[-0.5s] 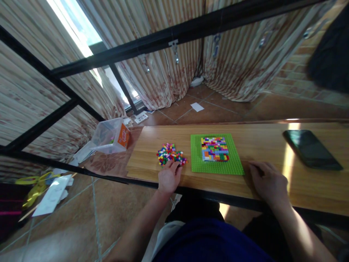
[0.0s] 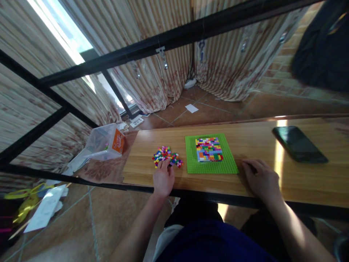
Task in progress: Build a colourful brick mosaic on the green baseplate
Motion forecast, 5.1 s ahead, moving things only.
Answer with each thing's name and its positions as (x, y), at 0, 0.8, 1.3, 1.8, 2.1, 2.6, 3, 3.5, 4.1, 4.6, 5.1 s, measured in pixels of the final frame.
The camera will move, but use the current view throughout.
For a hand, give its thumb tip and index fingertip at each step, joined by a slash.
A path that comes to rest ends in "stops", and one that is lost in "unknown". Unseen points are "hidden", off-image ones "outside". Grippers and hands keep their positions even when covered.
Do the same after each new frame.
small purple brick: hidden (208, 180) (211, 185) (237, 186) (245, 181) (238, 176) (227, 166) (205, 150) hidden hidden hidden
small dark brick: hidden hidden (209, 183) (203, 146) (203, 145) hidden hidden hidden hidden hidden hidden
left hand: (171, 167)/(172, 161) (207, 181)/(207, 178) (213, 186)/(211, 184) (200, 150)/(207, 144) (201, 149)/(207, 145) (201, 149)/(205, 145) (199, 152)/(202, 147) (198, 154)/(202, 147) (198, 157)/(202, 147) (191, 163)/(193, 152) (176, 169)/(177, 162)
right hand: (244, 164)/(242, 162) (213, 177)/(211, 173) (212, 183)/(210, 181) (239, 186)/(236, 183) (247, 181)/(246, 180) (240, 177)/(238, 173) (228, 167)/(226, 165) (208, 149)/(204, 148) (210, 147)/(210, 142) (207, 145)/(210, 140) (211, 145)/(213, 141)

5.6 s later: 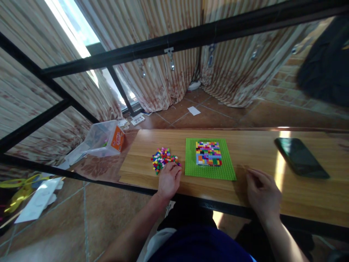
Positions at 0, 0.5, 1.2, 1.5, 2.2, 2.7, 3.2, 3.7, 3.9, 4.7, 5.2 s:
left hand: (179, 171)/(182, 170) (203, 158)/(205, 159) (204, 157)/(206, 155) (202, 156)/(206, 155) (204, 163)/(208, 155) (189, 165)/(193, 158) (179, 165)/(182, 165) (193, 161)/(194, 162) (204, 157)/(204, 158) (205, 156)/(205, 158) (204, 160)/(206, 157)
right hand: (248, 175)/(246, 171) (243, 175)/(239, 172) stops

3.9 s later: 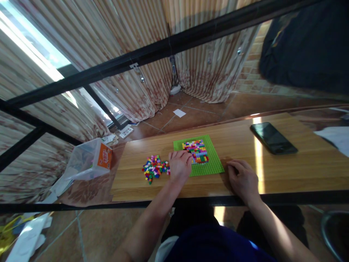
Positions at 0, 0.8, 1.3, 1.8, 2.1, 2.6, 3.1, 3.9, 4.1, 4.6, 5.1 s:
left hand: (191, 157)/(192, 158) (192, 156)/(193, 158) (192, 160)/(194, 156) (185, 161)/(187, 155) (159, 169)/(163, 164) (167, 175)/(170, 174) (172, 166)/(175, 167) (190, 154)/(192, 154) (189, 154)/(191, 151) (190, 156)/(193, 155) (189, 156)/(192, 156)

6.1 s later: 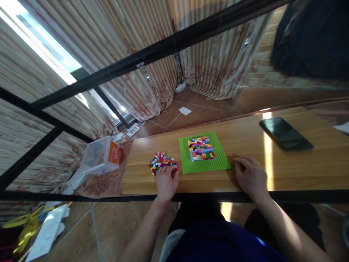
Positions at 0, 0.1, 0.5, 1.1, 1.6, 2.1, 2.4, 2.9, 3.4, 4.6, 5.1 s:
small pink brick: (176, 168) (176, 168) (178, 163) (191, 148) (193, 148) hidden hidden hidden hidden hidden hidden
left hand: (176, 171)/(176, 169) (175, 170)/(177, 169) (178, 165)/(181, 165) (192, 151)/(194, 151) (193, 151)/(195, 148) (191, 155)/(196, 150) (192, 155)/(196, 150) (184, 159)/(189, 151) (174, 167)/(178, 166) (194, 153)/(196, 152) (197, 153)/(197, 154)

